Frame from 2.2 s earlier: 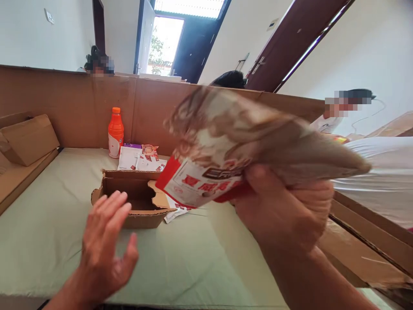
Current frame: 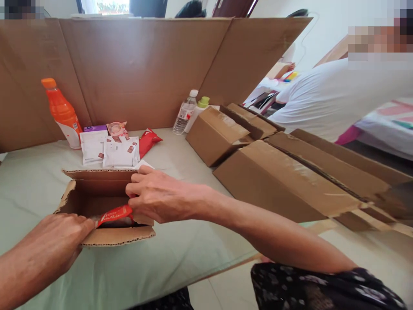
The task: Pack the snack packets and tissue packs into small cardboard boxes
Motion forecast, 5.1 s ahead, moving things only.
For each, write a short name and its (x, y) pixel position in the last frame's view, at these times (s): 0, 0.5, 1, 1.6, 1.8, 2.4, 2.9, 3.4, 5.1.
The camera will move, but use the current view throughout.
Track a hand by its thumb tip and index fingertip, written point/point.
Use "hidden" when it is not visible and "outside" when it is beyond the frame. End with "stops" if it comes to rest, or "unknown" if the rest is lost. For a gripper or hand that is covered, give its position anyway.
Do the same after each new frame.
red and brown nut packet: (111, 217) (106, 225) stops
white Super Meal sachet: (143, 164) (143, 164) (153, 181) (100, 208) (96, 210) (98, 214) stops
white Super Meal sachet: (120, 152) (120, 152) (120, 152) (120, 152) (120, 152) (120, 152) (118, 155) (84, 201) (96, 210)
small cardboard box: hidden hidden (104, 219) (106, 220) (106, 220) (109, 221) (112, 224) (108, 219) (116, 220)
right hand: (135, 206)/(147, 213) (168, 171)/(162, 177) (155, 178)/(155, 180) (125, 201)/(121, 213) (117, 199)/(115, 207) (124, 145)/(119, 146) (124, 153)/(124, 151) (112, 194)/(112, 204) unknown

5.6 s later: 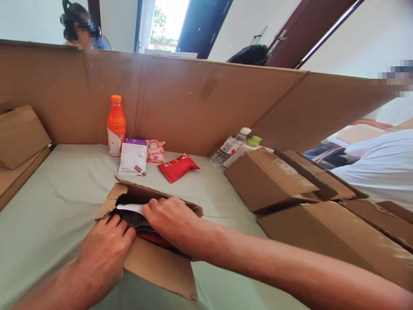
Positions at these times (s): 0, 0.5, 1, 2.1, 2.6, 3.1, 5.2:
white Super Meal sachet: (132, 208) (135, 207) (151, 206) hidden hidden hidden hidden
small cardboard box: (152, 234) (153, 230) (159, 218) (147, 217) (141, 211) (214, 233) (244, 179)
small cardboard box: (23, 136) (23, 136) (23, 136) (23, 136) hidden hidden (68, 174)
left hand: (115, 250)/(127, 240) (112, 249)/(133, 232) (107, 233)/(116, 233) (113, 232)/(118, 212) unknown
right hand: (157, 220)/(153, 218) (156, 213)/(148, 209) (198, 252)/(192, 223) (172, 227)/(163, 205) (165, 242)/(158, 212) (236, 278)/(230, 244) (179, 242)/(175, 228)

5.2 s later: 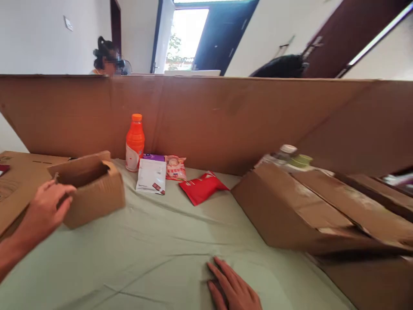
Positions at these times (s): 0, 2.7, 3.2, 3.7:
red snack packet: (202, 187) (218, 261) (241, 224) (142, 227)
small cardboard box: (89, 189) hidden (162, 279) (147, 293)
right hand: (210, 283)/(204, 262) (224, 269)/(217, 249) (246, 243)/(248, 232) (176, 246)/(172, 247)

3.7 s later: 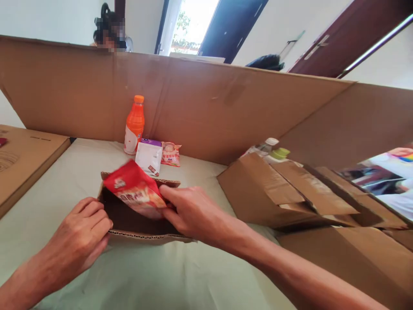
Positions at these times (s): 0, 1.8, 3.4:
red snack packet: (137, 191) (120, 210) (120, 210)
pink snack packet: (171, 154) (180, 160) (133, 229)
left hand: (106, 226)/(108, 236) (121, 240)/(125, 239) (105, 237)/(114, 244)
right hand: (164, 207)/(160, 207) (185, 154)/(187, 153) (138, 213)/(138, 216)

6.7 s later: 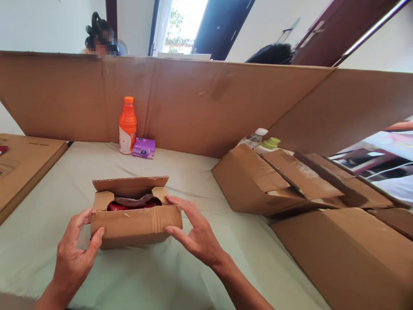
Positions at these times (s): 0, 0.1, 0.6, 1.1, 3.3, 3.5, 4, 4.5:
small cardboard box: (132, 215) (133, 214) (133, 218) (178, 214) (319, 246) stops
left hand: (97, 226)/(93, 209) (98, 225)/(95, 208) (97, 245)/(98, 218) (136, 220)/(139, 200) (125, 200)/(126, 193) (124, 195)/(126, 190) unknown
right hand: (167, 227)/(169, 197) (163, 223)/(174, 181) (162, 241)/(155, 200) (202, 253)/(211, 215) (261, 284)/(265, 288) (267, 279)/(266, 280) (277, 284)/(272, 280) outside

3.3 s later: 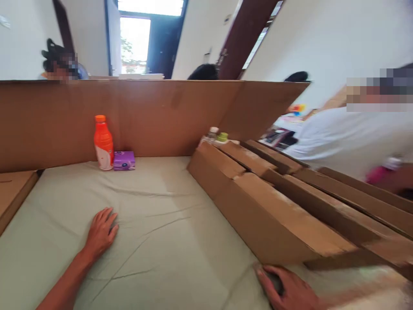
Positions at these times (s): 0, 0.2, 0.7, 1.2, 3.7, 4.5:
white Super Meal sachet: hidden hidden hidden hidden (265, 134) (133, 160)
red snack packet: hidden hidden hidden hidden (239, 207) (124, 174)
pink snack packet: hidden hidden hidden hidden (224, 163) (107, 189)
small cardboard box: (218, 168) (218, 168) (218, 168) (218, 168) hidden (219, 156)
right hand: (255, 267)/(258, 269) (257, 260)/(256, 261) (265, 262)/(260, 259) (330, 274)/(309, 268) (260, 164)/(251, 175) (247, 155)/(233, 160)

